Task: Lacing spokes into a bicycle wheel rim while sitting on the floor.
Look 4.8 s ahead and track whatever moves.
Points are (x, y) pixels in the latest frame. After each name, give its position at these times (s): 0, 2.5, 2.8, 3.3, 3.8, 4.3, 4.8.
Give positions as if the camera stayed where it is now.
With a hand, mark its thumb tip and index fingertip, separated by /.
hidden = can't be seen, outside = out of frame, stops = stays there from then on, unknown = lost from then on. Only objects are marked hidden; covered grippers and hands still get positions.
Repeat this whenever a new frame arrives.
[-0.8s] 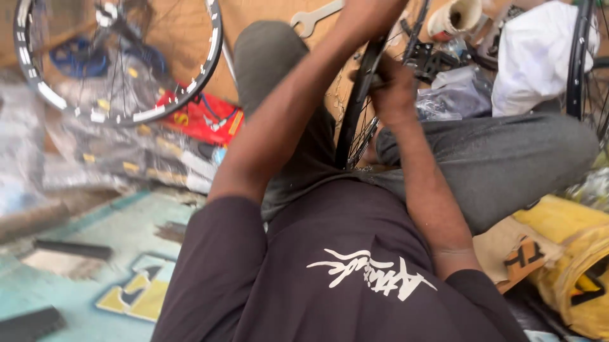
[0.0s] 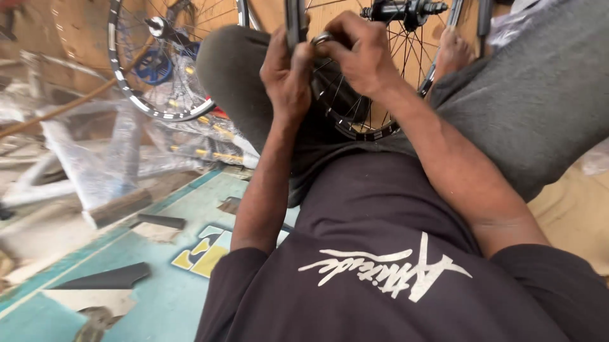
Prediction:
black spoked bicycle wheel: (381, 28) (383, 6) (381, 20) (385, 24) (373, 18) outside outside
small round metal spoke key: (322, 41) (301, 38) (298, 39) (302, 36) (312, 47) (325, 34) (340, 20)
left hand: (312, 49)/(307, 25) outside outside outside outside outside (313, 5)/outside
right hand: (319, 44)/(331, 34) (302, 44)/(303, 40) (299, 44)/(301, 36) (302, 39)/(304, 32) (315, 52)/(318, 43) (360, 44)/(362, 30) (346, 20)/(345, 5)

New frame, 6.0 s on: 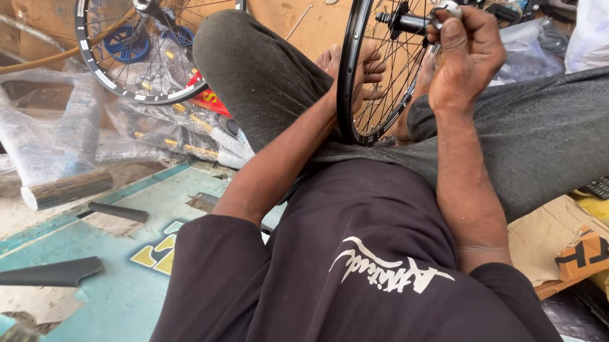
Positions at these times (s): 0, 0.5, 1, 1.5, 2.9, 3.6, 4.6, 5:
black spoked bicycle wheel: (400, 33) (399, 29) (411, 30) (394, 56) (417, 28) outside (403, 5) (401, 15)
small round metal spoke key: (446, 12) (445, 11) (458, 20) (394, 27) (369, 40) (390, 13) (353, 29) (356, 38)
left hand: (378, 50)/(383, 60) (407, 52)/(379, 29) (424, 52)/outside (401, 53)/(399, 38) (412, 35)/outside (333, 73)/(330, 55) (369, 54)/(368, 52) (372, 41)/(368, 41)
right hand: (451, 27)/(450, 19) (453, 22)/(450, 14) (467, 31)/(465, 22) (396, 28)/(401, 20) (376, 53)/(376, 40) (399, 32)/(394, 5) (361, 46)/(356, 25) (363, 48)/(354, 35)

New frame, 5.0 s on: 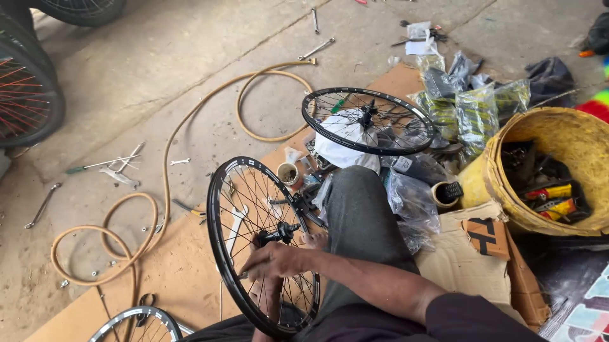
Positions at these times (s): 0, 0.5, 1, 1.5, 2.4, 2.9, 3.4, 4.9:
black spoked bicycle wheel: (269, 242) (267, 229) (259, 214) (258, 215) (256, 213) (259, 209) (251, 200) (260, 208)
small round metal spoke key: (244, 275) (244, 264) hidden hidden (250, 242) hidden hidden hidden
left hand: (268, 263)/(266, 264) (263, 257)/(265, 253) (270, 242)/(261, 233) (276, 231)/(253, 217) (280, 221)/(262, 209) (286, 214)/(257, 202) (281, 216)/(266, 207) (280, 218)/(266, 212)
right hand: (250, 278)/(242, 274) (236, 273)/(241, 265) (262, 240)/(253, 232) (254, 245)/(243, 243) (245, 252)/(242, 237) (256, 236)/(247, 231) (248, 234)/(240, 229) (246, 246)/(246, 243)

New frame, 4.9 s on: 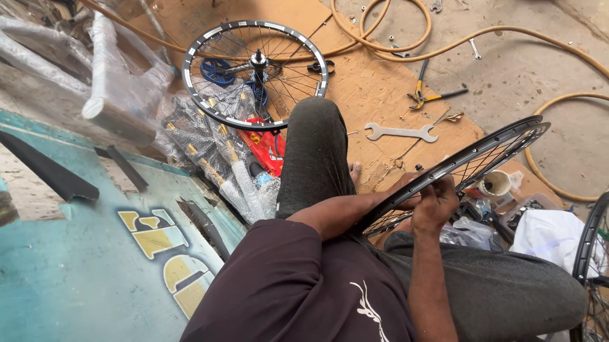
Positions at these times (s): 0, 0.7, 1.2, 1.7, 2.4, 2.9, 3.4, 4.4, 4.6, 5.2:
black spoked bicycle wheel: (457, 179) (451, 174) (444, 171) (463, 168) (452, 172) (440, 160) (443, 165) (443, 184) (448, 166) (445, 183)
small round metal spoke key: hidden hidden hidden (430, 180) (425, 185) (418, 169) (421, 173) (421, 190) hidden hidden
left hand: (438, 199)/(439, 182) (434, 195)/(440, 169) (427, 195)/(434, 164) (443, 201)/(448, 170) (428, 164)/(430, 138) (431, 184)/(434, 163) (429, 189)/(432, 170) (414, 160)/(416, 134) (419, 169)/(422, 143) (438, 207)/(441, 173)
right hand: (422, 179)/(427, 178) (432, 181)/(431, 171) (428, 179)/(426, 176) (428, 182)/(431, 170) (423, 181)/(430, 166) (403, 162)/(418, 157) (412, 168)/(425, 165) (412, 185)/(426, 183) (415, 184)/(425, 172) (419, 195)/(427, 186)

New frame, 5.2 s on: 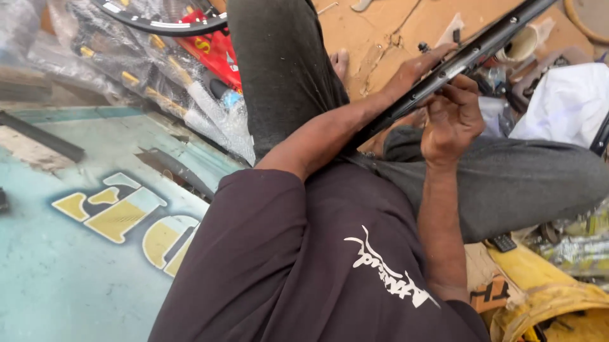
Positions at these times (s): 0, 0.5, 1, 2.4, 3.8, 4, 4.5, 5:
black spoked bicycle wheel: (462, 66) (465, 59) (467, 45) (449, 37) (444, 35) (457, 29) (476, 53) (470, 48)
left hand: (445, 94)/(449, 44) (432, 63)/(434, 34) (447, 103)/(441, 34) (446, 89)/(429, 38) (442, 90)/(426, 42) (437, 89)/(422, 41) (436, 99)/(433, 52) (435, 100)/(433, 54)
right hand: (433, 99)/(444, 84) (441, 95)/(446, 70) (444, 76)/(463, 70) (444, 74)/(442, 59) (436, 86)/(436, 63) (444, 72)/(462, 46) (418, 90)/(421, 66) (430, 78)/(447, 60)

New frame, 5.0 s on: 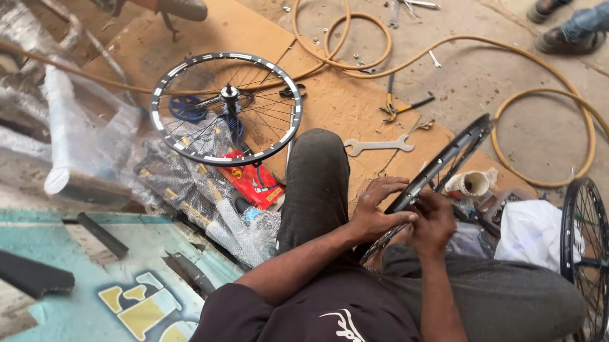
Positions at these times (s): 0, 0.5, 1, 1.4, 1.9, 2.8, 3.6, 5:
black spoked bicycle wheel: (433, 185) (424, 190) (430, 188) (425, 174) (420, 172) (419, 178) stops
small round metal spoke key: hidden hidden hidden (405, 185) (398, 179) (390, 184) (387, 189) hidden
left hand: (414, 221)/(406, 188) (428, 185)/(416, 162) (415, 181)/(409, 167) (390, 163)/(395, 155) (393, 162)/(390, 151) (388, 166)/(387, 159) (391, 158)/(389, 153) unknown
right hand: (410, 205)/(420, 193) (396, 209)/(405, 199) (407, 188)/(410, 183) (406, 180)/(400, 171) (385, 175)/(389, 165) (384, 182)/(391, 174) (376, 192)/(382, 184) (403, 175)/(412, 168)

